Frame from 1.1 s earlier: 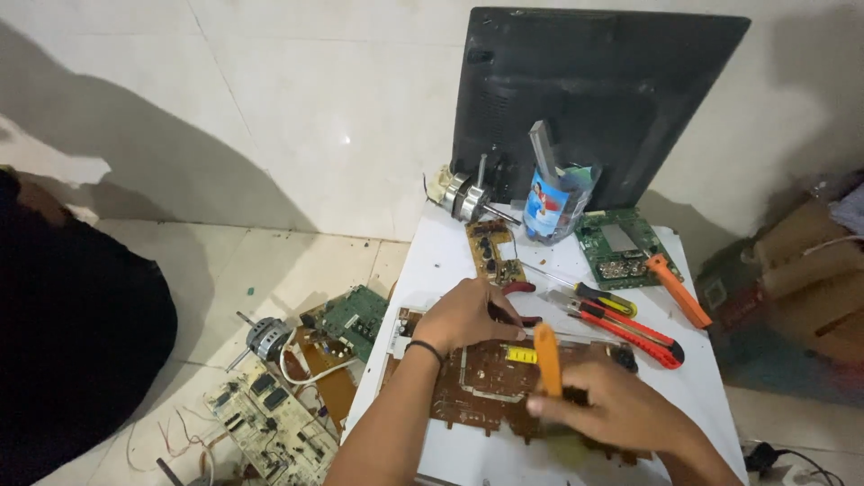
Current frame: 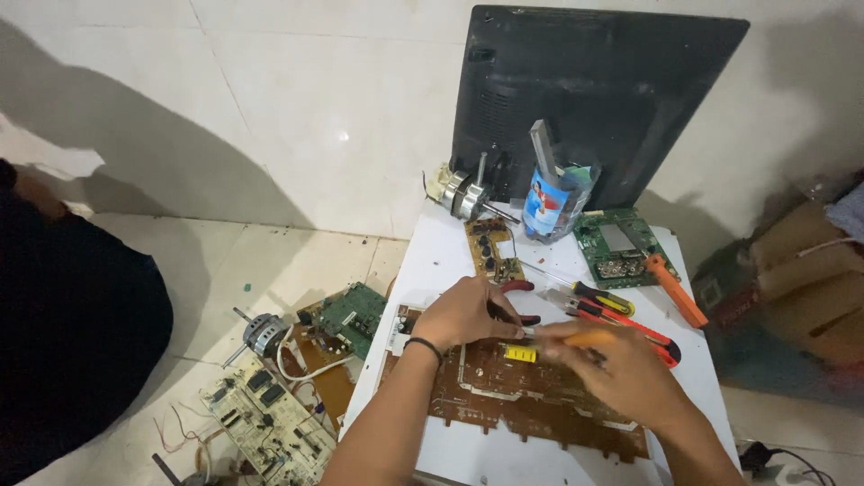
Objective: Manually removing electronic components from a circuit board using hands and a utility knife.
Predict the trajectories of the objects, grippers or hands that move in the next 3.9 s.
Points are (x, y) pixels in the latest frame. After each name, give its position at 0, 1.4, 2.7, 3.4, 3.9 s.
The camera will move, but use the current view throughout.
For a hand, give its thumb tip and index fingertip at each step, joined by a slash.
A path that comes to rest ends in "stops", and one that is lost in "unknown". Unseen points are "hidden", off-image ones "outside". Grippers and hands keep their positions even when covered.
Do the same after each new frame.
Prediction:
orange-handled brush: (578, 350) (577, 341) (546, 377) (538, 390) (526, 392)
right hand: (550, 351)/(545, 352) (549, 353)/(541, 336) (514, 384)/(501, 365) (509, 415)/(500, 408) (507, 416)/(495, 424)

